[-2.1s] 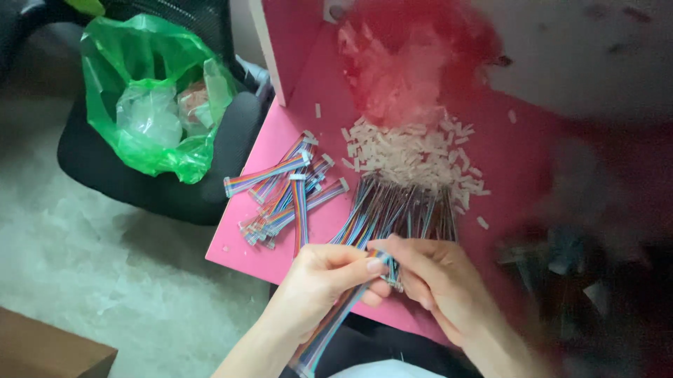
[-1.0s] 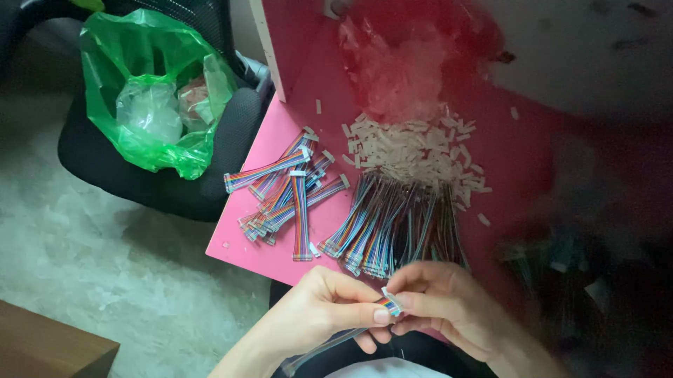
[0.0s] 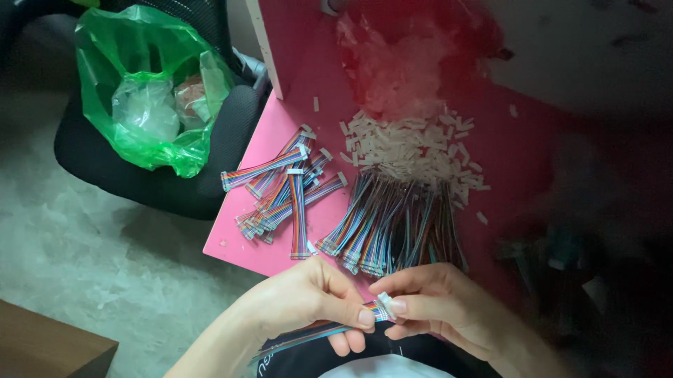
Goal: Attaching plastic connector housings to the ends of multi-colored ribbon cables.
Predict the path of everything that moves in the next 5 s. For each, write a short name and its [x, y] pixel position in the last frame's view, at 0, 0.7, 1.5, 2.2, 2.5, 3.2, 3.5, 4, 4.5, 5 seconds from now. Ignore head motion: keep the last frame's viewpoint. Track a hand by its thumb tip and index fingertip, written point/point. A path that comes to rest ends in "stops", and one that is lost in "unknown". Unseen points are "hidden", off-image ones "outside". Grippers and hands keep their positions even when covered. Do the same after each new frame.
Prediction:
white connector housing: [386, 305] [386, 309] [384, 306] [386, 305] [387, 307] [388, 308] [391, 315] [386, 307] [376, 303] [380, 287]
left hand: [367, 318]/[370, 326] [369, 321]/[368, 330] [369, 323]/[369, 331] [372, 320]/[374, 329] [373, 319]/[373, 331] [371, 320]/[373, 329] [374, 328]/[374, 338] [375, 322]/[378, 327] [374, 314]/[366, 324] [369, 293]/[368, 312]
right hand: [398, 303]/[375, 292] [394, 308]/[372, 298] [396, 307]/[374, 295] [397, 303]/[376, 293] [398, 305]/[377, 293] [399, 312]/[379, 300] [400, 320]/[380, 308] [396, 309]/[379, 298] [378, 310]/[372, 302] [387, 293]/[378, 288]

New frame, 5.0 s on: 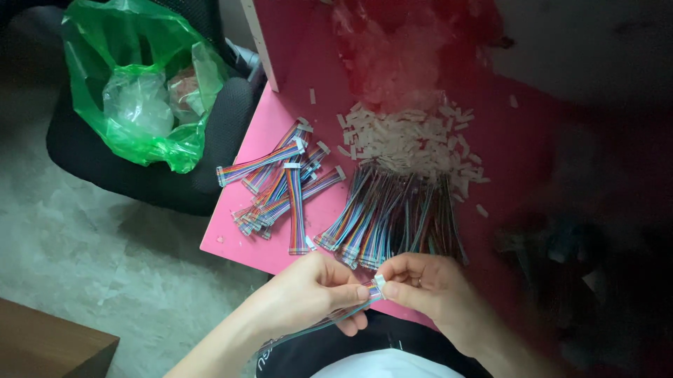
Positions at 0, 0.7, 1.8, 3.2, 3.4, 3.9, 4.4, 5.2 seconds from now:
rainbow ribbon cable: [324, 320] [342, 298] [279, 188] [266, 199] stops
rainbow ribbon cable: hidden hidden hidden [343, 210] [355, 217] [364, 221] [345, 239] [355, 302]
white connector housing: [380, 285] [383, 279] [280, 155] [272, 152] stops
handful of white connector housings: hidden hidden hidden [451, 199] [392, 268] [409, 275] [399, 287] [433, 279]
left hand: [368, 290]/[367, 309] [375, 286]/[368, 300] [298, 199]/[278, 169] [331, 230]/[322, 227] [348, 240]/[344, 213] [370, 267]/[382, 273] [355, 240]/[367, 244] [375, 260]/[386, 264]
right hand: [386, 289]/[378, 285] [388, 277]/[377, 279] [409, 140]/[414, 121] [451, 173]/[443, 166] [370, 231]/[360, 247] [376, 277]/[386, 292] [369, 300]/[385, 312] [388, 231]/[367, 252]

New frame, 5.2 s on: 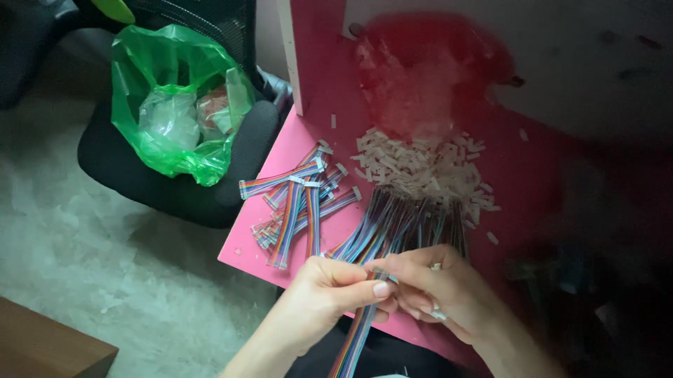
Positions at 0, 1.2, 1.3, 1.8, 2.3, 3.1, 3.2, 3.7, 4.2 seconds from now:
rainbow ribbon cable: [360, 328] [354, 330] [340, 329] [338, 335] [338, 328] [310, 334] [310, 334] [311, 334] [313, 328]
handful of white connector housings: [435, 309] [418, 304] [416, 303] [414, 280] [413, 305] [420, 306] [420, 306] [421, 306] [418, 297]
left hand: [380, 287]/[390, 292] [377, 281]/[390, 294] [372, 280]/[384, 294] [368, 292]/[379, 305] [372, 287]/[383, 298] [361, 311]/[364, 326] [363, 311]/[364, 326] [364, 310]/[366, 328] [366, 305]/[362, 322]
right hand: [394, 260]/[372, 279] [378, 265]/[365, 270] [379, 261]/[365, 269] [407, 255]/[387, 256] [388, 280]/[364, 274] [395, 300]/[381, 298] [394, 300]/[382, 297] [393, 299]/[379, 298] [388, 297]/[375, 298]

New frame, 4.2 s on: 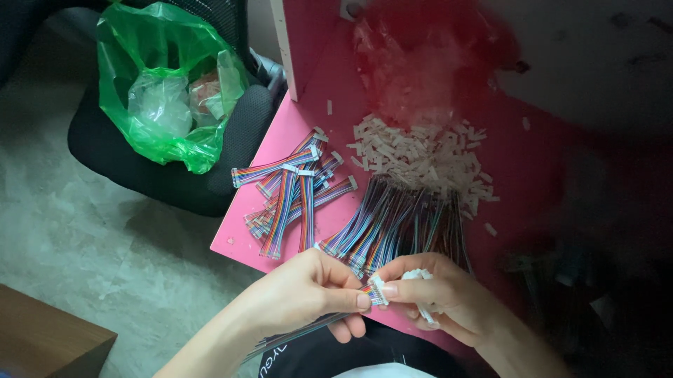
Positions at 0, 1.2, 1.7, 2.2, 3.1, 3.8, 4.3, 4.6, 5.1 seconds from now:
rainbow ribbon cable: [313, 323] [330, 317] [342, 293] [293, 191] [285, 208] stops
rainbow ribbon cable: hidden hidden hidden hidden [380, 255] [378, 243] [363, 324] [358, 330] [350, 331]
white connector housing: [377, 289] [367, 290] [375, 278] [306, 170] [321, 179] stops
handful of white connector housings: [421, 292] [406, 290] [411, 292] [430, 264] [416, 313] [419, 309] [431, 284] [422, 291] [417, 292]
left hand: [368, 299]/[363, 316] [362, 304]/[352, 322] [365, 291]/[344, 301] [308, 189]/[306, 191] [390, 300]/[385, 292] [385, 272]/[396, 276] [386, 272]/[400, 277] [384, 283]/[396, 287] [381, 285]/[392, 293]
right hand: [390, 291]/[377, 291] [371, 300]/[368, 297] [381, 278]/[375, 278] [421, 227]/[410, 243] [395, 272]/[392, 299] [386, 309]/[379, 316] [407, 247]/[391, 273] [395, 252]/[381, 273] [385, 257]/[364, 270]

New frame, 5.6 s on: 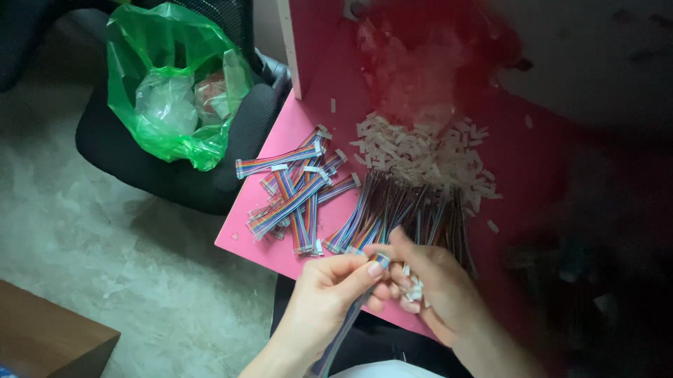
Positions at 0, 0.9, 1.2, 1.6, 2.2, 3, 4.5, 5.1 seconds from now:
rainbow ribbon cable: [345, 323] [344, 335] [339, 335] [332, 338] [325, 333] [320, 328] [327, 331] [334, 323]
white connector housing: hidden [390, 269] [384, 281] [396, 292] [397, 295] [391, 296] [396, 302] [383, 297]
handful of white connector housings: [413, 287] [424, 298] [419, 291] [435, 288] [436, 289] [430, 283] [433, 290] [419, 295]
left hand: [375, 266]/[388, 275] [381, 295]/[394, 304] [383, 292]/[394, 304] [385, 312]/[388, 324] [382, 316]/[379, 331] [378, 309]/[375, 322] [383, 309]/[382, 323] [383, 300]/[372, 317]
right hand: [399, 237]/[370, 253] [402, 269]/[383, 271] [396, 288]/[385, 288] [408, 293]/[395, 291] [410, 297]/[398, 294] [402, 299]/[394, 297] [405, 304]/[397, 304] [386, 301]/[385, 302]

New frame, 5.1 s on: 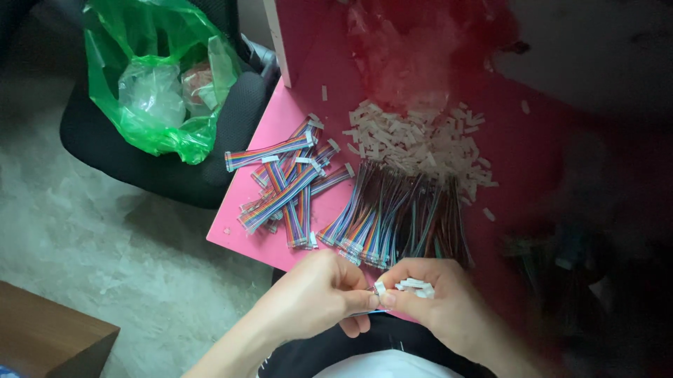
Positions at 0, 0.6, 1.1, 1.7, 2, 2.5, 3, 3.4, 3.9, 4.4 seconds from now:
rainbow ribbon cable: [331, 318] [335, 307] [337, 308] [331, 304] [321, 297] [322, 294] [311, 300] [322, 288] stops
white connector housing: [381, 291] [376, 281] [379, 287] [381, 283] [375, 283] [378, 279] [378, 279] [389, 261] stops
handful of white connector housings: [416, 288] [412, 279] [414, 283] [417, 278] [411, 277] [414, 273] [412, 274] [427, 281] stops
left hand: [380, 295]/[370, 312] [378, 293]/[371, 309] [373, 293]/[362, 309] [363, 282]/[356, 300] [361, 277]/[345, 286] [364, 282]/[348, 290] [364, 279]/[357, 289] [372, 307]/[373, 298] [367, 293]/[351, 292] [367, 297]/[351, 296]
right hand: [384, 295]/[383, 295] [383, 289]/[379, 287] [380, 288]/[377, 287] [386, 285]/[382, 284] [383, 284]/[379, 285] [385, 281]/[380, 283] [384, 282]/[381, 282] [399, 259]/[391, 259] stops

